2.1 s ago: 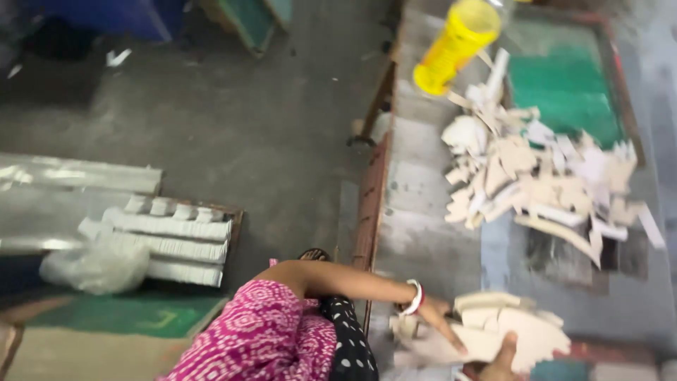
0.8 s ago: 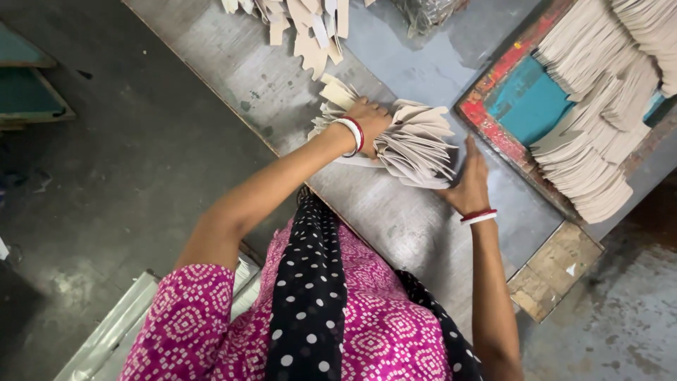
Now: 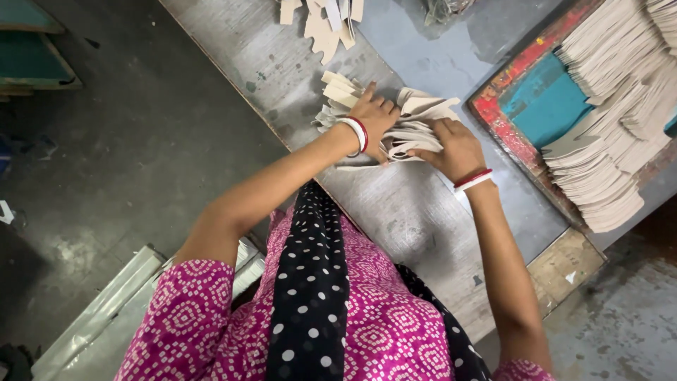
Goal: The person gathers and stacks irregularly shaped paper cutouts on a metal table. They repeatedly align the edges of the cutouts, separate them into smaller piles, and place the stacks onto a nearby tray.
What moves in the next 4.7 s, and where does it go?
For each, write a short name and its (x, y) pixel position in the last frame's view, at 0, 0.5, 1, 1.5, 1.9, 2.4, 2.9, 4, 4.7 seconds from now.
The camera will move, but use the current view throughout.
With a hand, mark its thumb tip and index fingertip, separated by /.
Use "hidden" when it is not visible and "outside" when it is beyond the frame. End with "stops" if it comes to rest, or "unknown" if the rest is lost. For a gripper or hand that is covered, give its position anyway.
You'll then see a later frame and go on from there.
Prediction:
left hand: (383, 167)/(392, 111) (388, 156)/(393, 114) (382, 153)/(396, 106) (383, 154)/(395, 105) (383, 144)/(395, 108) (385, 146)/(395, 106) (391, 155)/(391, 104) (393, 147)/(385, 110) (395, 144)/(391, 109)
right hand: (411, 154)/(427, 122) (412, 149)/(427, 118) (410, 152)/(428, 115) (411, 157)/(426, 115) (410, 153)/(427, 114) (410, 154)/(424, 119) (410, 149)/(428, 120) (423, 139)/(423, 90) (421, 140)/(436, 98)

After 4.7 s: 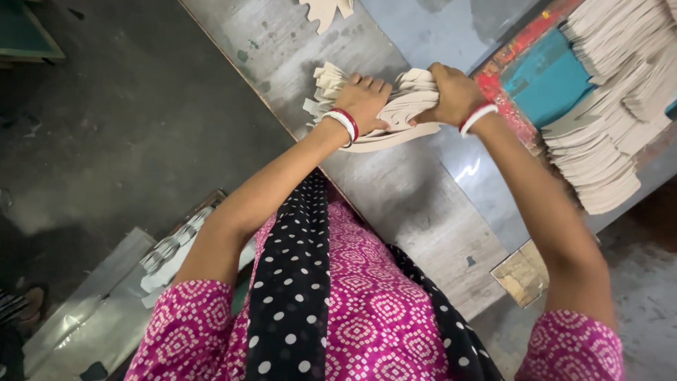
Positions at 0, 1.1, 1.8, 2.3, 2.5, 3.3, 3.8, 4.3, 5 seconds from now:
bundle of beige paper cutouts: (381, 108) (380, 114) (372, 119) (380, 121) (380, 119) (389, 125) (388, 123) (388, 120) (392, 120)
left hand: (386, 130)/(383, 93) (391, 151)/(402, 132) (383, 145)/(383, 120) (378, 143)/(382, 111) (376, 144)/(388, 99) (384, 158)/(398, 97) (385, 167)/(404, 99) (383, 157)/(384, 153) (385, 152)/(379, 147)
right hand: (414, 127)/(431, 83) (417, 134)/(429, 94) (421, 144)/(418, 110) (419, 158)/(427, 121) (407, 164)/(434, 118) (411, 155)/(444, 112) (408, 162)/(439, 113) (410, 159)/(441, 112) (417, 167)/(454, 104)

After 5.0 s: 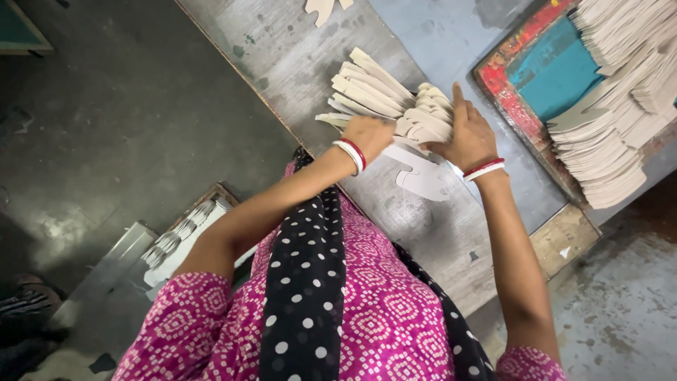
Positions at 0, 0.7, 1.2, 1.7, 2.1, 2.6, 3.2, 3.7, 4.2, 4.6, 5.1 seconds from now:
bundle of beige paper cutouts: (396, 104) (395, 100) (395, 97) (391, 97) (391, 97) (385, 95) (376, 104) (383, 107) (382, 137) (392, 106) (388, 100)
whitish paper cutout: (421, 177) (421, 177) (421, 177) (413, 172) (421, 151) hidden hidden hidden hidden hidden hidden
left hand: (389, 137)/(383, 133) (356, 123)/(357, 121) (367, 115)/(361, 107) (386, 159)/(395, 146) (381, 140)/(382, 136) (381, 127)/(389, 116) (385, 144)/(406, 81) (386, 151)/(399, 84) (374, 168)/(402, 109) (395, 147)/(402, 97) (398, 144)/(410, 78)
right hand: (422, 151)/(459, 85) (421, 145)/(450, 95) (420, 145)/(452, 96) (420, 144)/(450, 95) (421, 144)/(447, 97) (407, 145)/(438, 98) (404, 157)/(422, 120) (406, 161)/(437, 108) (406, 184)/(447, 142) (415, 151)/(455, 115) (409, 136)/(444, 102)

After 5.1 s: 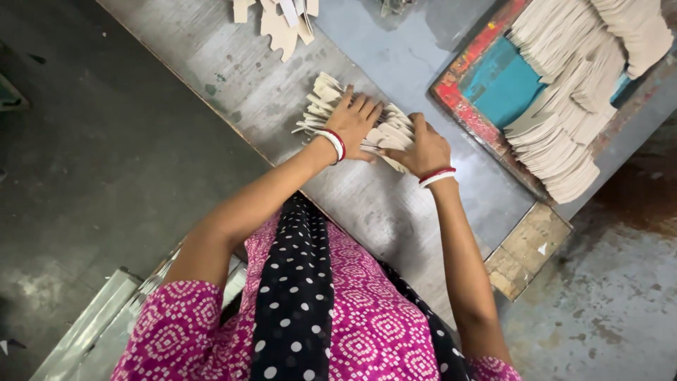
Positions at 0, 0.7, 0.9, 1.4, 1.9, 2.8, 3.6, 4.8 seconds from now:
bundle of beige paper cutouts: (360, 123) (354, 137) (353, 139) (366, 131) (362, 134) (373, 143) stops
left hand: (375, 162)/(377, 100) (366, 172)/(370, 109) (372, 170)/(377, 110) (384, 161)/(390, 111) (389, 159)/(408, 103) (384, 148)/(406, 118) (392, 145)/(407, 120) (392, 147)/(406, 119)
right hand: (383, 153)/(411, 119) (382, 177)/(411, 127) (372, 172)/(409, 130) (399, 162)/(415, 126) (395, 159)/(418, 117) (401, 161)/(406, 156) (400, 166)/(403, 159) (404, 167)/(404, 147)

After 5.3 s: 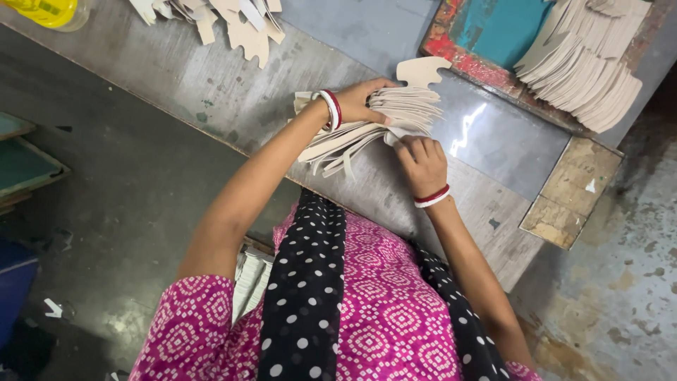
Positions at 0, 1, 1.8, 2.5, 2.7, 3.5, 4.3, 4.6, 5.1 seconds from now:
bundle of beige paper cutouts: (368, 119) (365, 120) (365, 120) (364, 119) (362, 120) (362, 120) (351, 119) stops
single beige paper cutout: (421, 71) (421, 71) (421, 71) (421, 71) (421, 71) (421, 71) (421, 71) (397, 72) hidden
left hand: (388, 124)/(400, 90) (388, 124)/(400, 91) (391, 113)/(400, 89) (393, 103)/(398, 90) (394, 107)/(397, 92) (389, 139)/(393, 86) (377, 143)/(367, 80) (374, 139)/(362, 88) (376, 141)/(370, 93)
right hand: (404, 150)/(400, 139) (396, 138)/(391, 130) (394, 131)/(394, 114) (390, 136)/(394, 125) (390, 140)/(389, 129) (399, 133)/(422, 97) (386, 143)/(402, 87) (388, 131)/(401, 76) (395, 140)/(406, 92)

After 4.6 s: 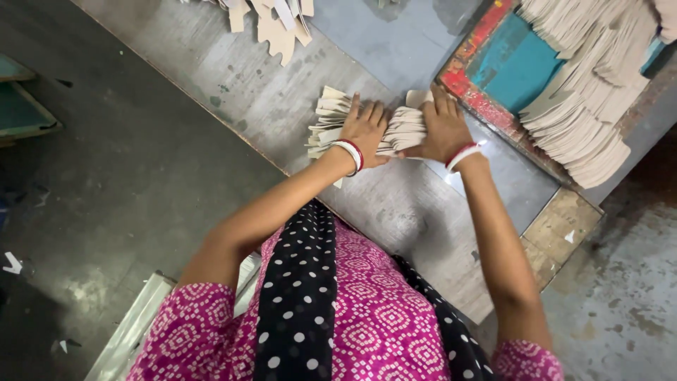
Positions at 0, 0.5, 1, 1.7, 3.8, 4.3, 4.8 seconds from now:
bundle of beige paper cutouts: (368, 127) (368, 130) (373, 124) (398, 112) (336, 91) (338, 74) (374, 84)
left hand: (386, 158)/(385, 108) (387, 160)/(391, 114) (396, 166)/(398, 104) (401, 149)/(393, 109) (354, 113)/(354, 79) (389, 92)/(384, 68) (399, 124)/(391, 60)
right hand: (402, 153)/(424, 104) (406, 163)/(426, 120) (394, 161)/(433, 128) (410, 133)/(447, 98) unknown

